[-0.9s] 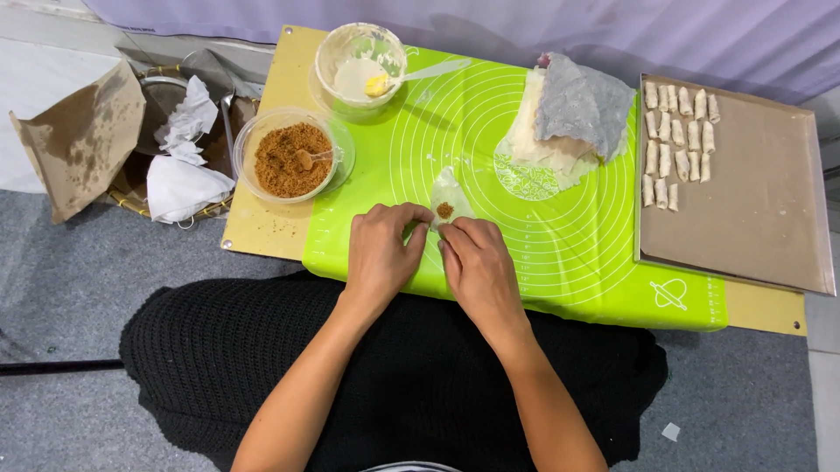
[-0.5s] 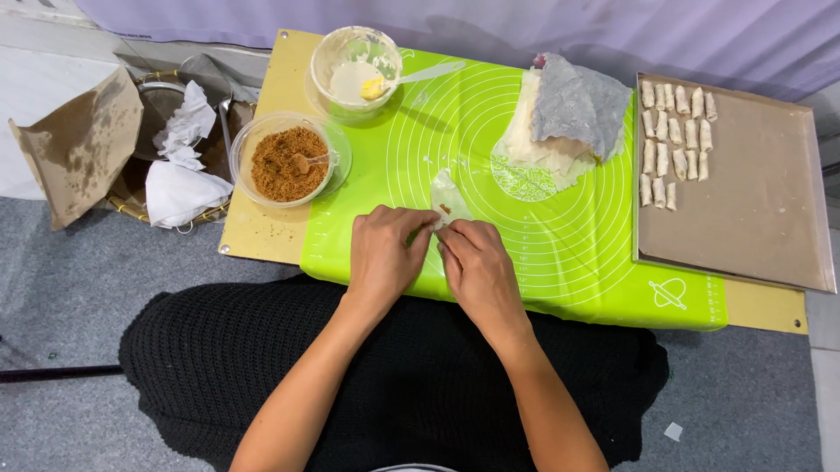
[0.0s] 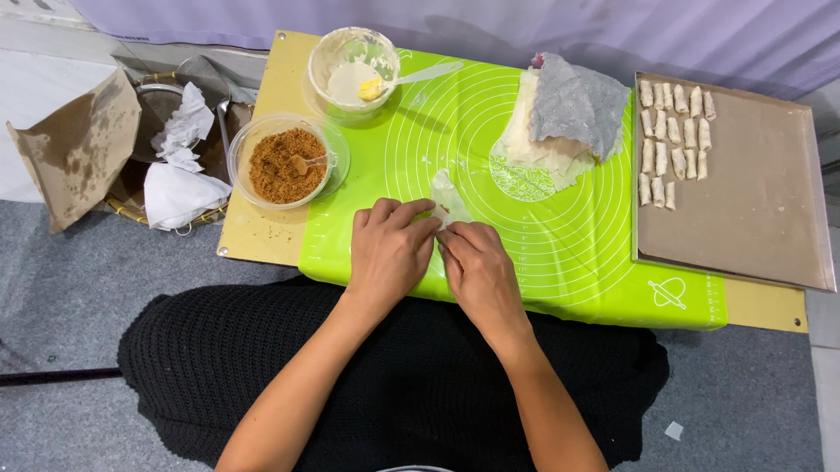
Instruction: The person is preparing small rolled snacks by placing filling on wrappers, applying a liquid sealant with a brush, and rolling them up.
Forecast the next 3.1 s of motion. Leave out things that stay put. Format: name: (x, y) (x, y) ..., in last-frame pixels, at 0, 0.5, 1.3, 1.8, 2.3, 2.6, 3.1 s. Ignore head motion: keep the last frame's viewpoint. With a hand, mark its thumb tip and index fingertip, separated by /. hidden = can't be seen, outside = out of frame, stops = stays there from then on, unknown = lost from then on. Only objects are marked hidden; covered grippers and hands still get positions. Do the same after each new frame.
right hand: (441, 247)/(434, 238) (441, 246)/(434, 237) (472, 234)/(476, 220) (471, 229)/(477, 230) (469, 224)/(469, 222) (457, 219)/(458, 217) (458, 222)/(447, 209)

